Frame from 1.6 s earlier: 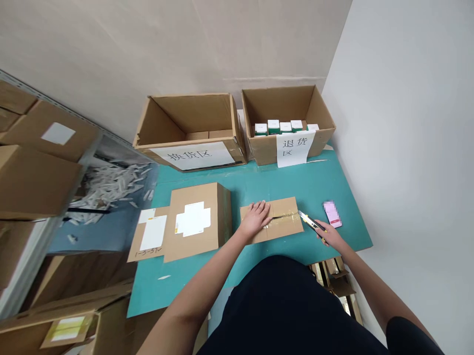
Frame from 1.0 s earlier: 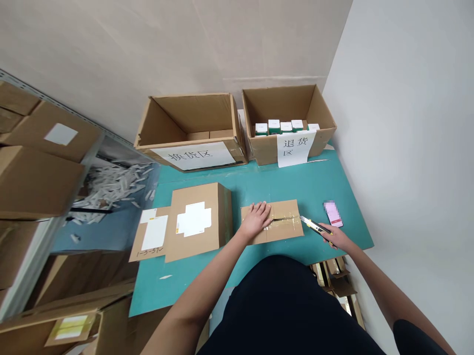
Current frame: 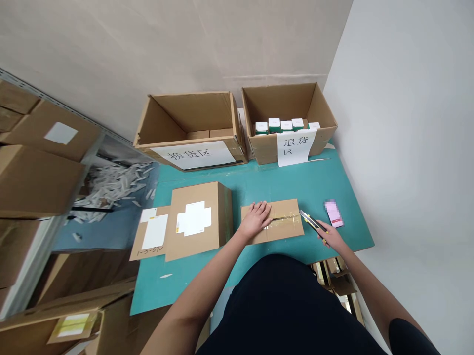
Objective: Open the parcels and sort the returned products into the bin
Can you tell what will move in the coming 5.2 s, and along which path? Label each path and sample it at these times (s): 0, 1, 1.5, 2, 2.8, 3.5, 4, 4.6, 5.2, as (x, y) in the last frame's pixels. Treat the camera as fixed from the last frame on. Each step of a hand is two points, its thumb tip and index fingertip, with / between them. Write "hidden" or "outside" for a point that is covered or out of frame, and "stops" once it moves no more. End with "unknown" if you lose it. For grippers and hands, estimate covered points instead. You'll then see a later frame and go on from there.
yellow and black utility knife: (313, 225) (318, 239) (323, 231) (317, 222) (309, 210) (307, 221) stops
left hand: (270, 219)/(271, 207) (271, 218)/(272, 206) (271, 219)/(272, 206) (271, 221)/(271, 206) (264, 241)/(268, 230) (266, 240)/(269, 228) (267, 241)/(269, 227) (265, 246)/(269, 247) (264, 232)/(268, 225)
right hand: (315, 229)/(313, 221) (322, 241)/(317, 232) (326, 237)/(324, 230) unknown

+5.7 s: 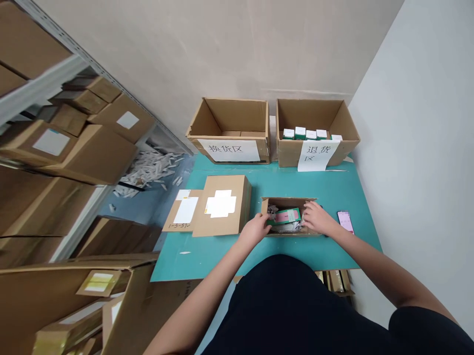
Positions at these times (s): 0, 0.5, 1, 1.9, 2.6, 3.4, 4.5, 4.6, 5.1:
small taped cardboard parcel: (289, 217) (291, 218) (292, 217) (292, 212) (292, 204) stops
green and white product box: (286, 216) (286, 216) (276, 217) (277, 209) (278, 199) (275, 196) (295, 236) (293, 235) (287, 232)
crumpled packing paper: hidden (302, 217) (297, 213) (289, 206) (294, 197) (301, 204) (291, 205) stops
left hand: (268, 226)/(270, 220) (260, 225)/(262, 212) (262, 225)/(259, 208) (260, 216)/(259, 203) (271, 205)/(266, 186) (275, 209)/(279, 186) (293, 248)/(288, 209) (292, 248)/(286, 215) (291, 241)/(281, 224)
right hand: (302, 224)/(304, 223) (312, 219)/(311, 224) (288, 226)/(282, 216) (294, 216)/(288, 204) (290, 214)/(286, 198) (296, 207)/(295, 195) (291, 249)/(301, 226) (290, 249)/(300, 226) (288, 241)/(294, 228)

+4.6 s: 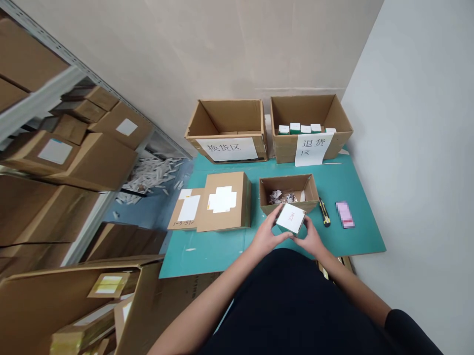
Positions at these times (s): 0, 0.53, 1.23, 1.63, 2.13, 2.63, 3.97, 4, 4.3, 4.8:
green and white product box: (290, 220) (287, 221) (283, 228) stops
left hand: (291, 234)/(283, 204) (291, 231)/(280, 215) (282, 242)/(282, 219) (283, 243)/(281, 222) (283, 243)/(281, 222) (283, 244)/(282, 223) (288, 234)/(281, 226) (288, 234)/(281, 226) (286, 234)/(281, 225) (287, 238)/(281, 224)
right hand: (290, 237)/(299, 216) (289, 232)/(293, 219) (288, 234)/(281, 225) (286, 239)/(278, 228) (288, 241)/(274, 229) (288, 240)/(277, 236) (289, 224)/(285, 225) (288, 226)/(284, 225) (288, 231)/(281, 227) (286, 231)/(282, 228)

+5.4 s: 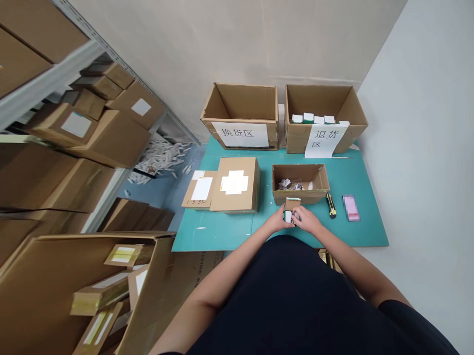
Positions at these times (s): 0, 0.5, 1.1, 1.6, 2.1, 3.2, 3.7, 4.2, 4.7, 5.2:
pink thermos bottle: hidden (291, 216) (291, 216) (289, 218) (289, 219) (289, 220) (287, 218) (293, 206) (301, 204) (294, 199)
left hand: (294, 226)/(288, 205) (287, 218)/(287, 209) (283, 215)/(285, 206) (285, 210)/(286, 210) (285, 209)/(287, 211) (285, 207)/(287, 211) (282, 209)/(285, 212) (280, 204)/(283, 205) (281, 208)/(280, 200) (286, 216)/(279, 191)
right hand: (293, 217)/(292, 215) (302, 215)/(296, 208) (296, 219)/(292, 208) (293, 219)/(288, 213) (290, 217)/(287, 213) (293, 221)/(288, 215) (293, 223)/(287, 215) (299, 210)/(293, 192) (308, 200)/(306, 181) (299, 194)/(301, 176)

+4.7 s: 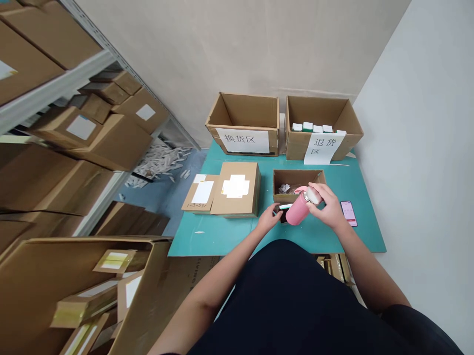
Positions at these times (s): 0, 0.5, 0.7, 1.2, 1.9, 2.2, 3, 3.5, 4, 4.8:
pink thermos bottle: (301, 207) (294, 202) (294, 200) (296, 208) (295, 205) (292, 212) (292, 199) (292, 202) (291, 201) (299, 220)
left hand: (281, 212)/(280, 205) (287, 218)/(280, 195) (298, 218)/(290, 196) (289, 217)/(299, 210) (293, 222)/(295, 204) (282, 223)/(299, 217) (294, 219)/(290, 200) (293, 221)/(293, 204) (289, 223)/(288, 201) (285, 216)/(281, 206)
right hand: (308, 203)/(306, 185) (300, 196)/(301, 179) (302, 185)/(300, 172) (308, 188)/(291, 182) (303, 188)/(297, 171) (312, 190)/(291, 176) (299, 188)/(299, 172) (299, 185)/(297, 173) (294, 194)/(296, 174) (298, 227)/(306, 204)

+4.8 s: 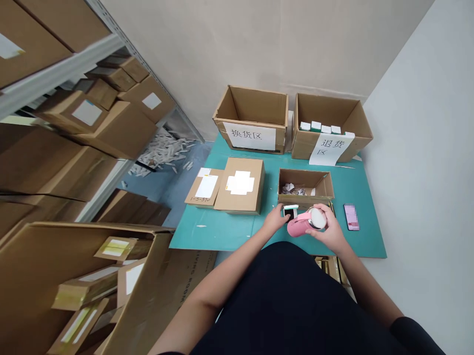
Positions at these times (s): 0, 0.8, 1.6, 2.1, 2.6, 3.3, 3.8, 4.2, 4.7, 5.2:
pink thermos bottle: (305, 223) (297, 214) (299, 214) (298, 215) (303, 214) (301, 215) (297, 217) (293, 218) (290, 218) (289, 218)
right hand: (305, 229)/(313, 207) (297, 220)/(308, 203) (300, 215)/(311, 203) (302, 215)/(304, 204) (307, 215)/(309, 204) (305, 215)/(309, 204) (298, 220)/(301, 208) (291, 222)/(291, 213) (288, 222)/(288, 213) (287, 221)/(288, 214)

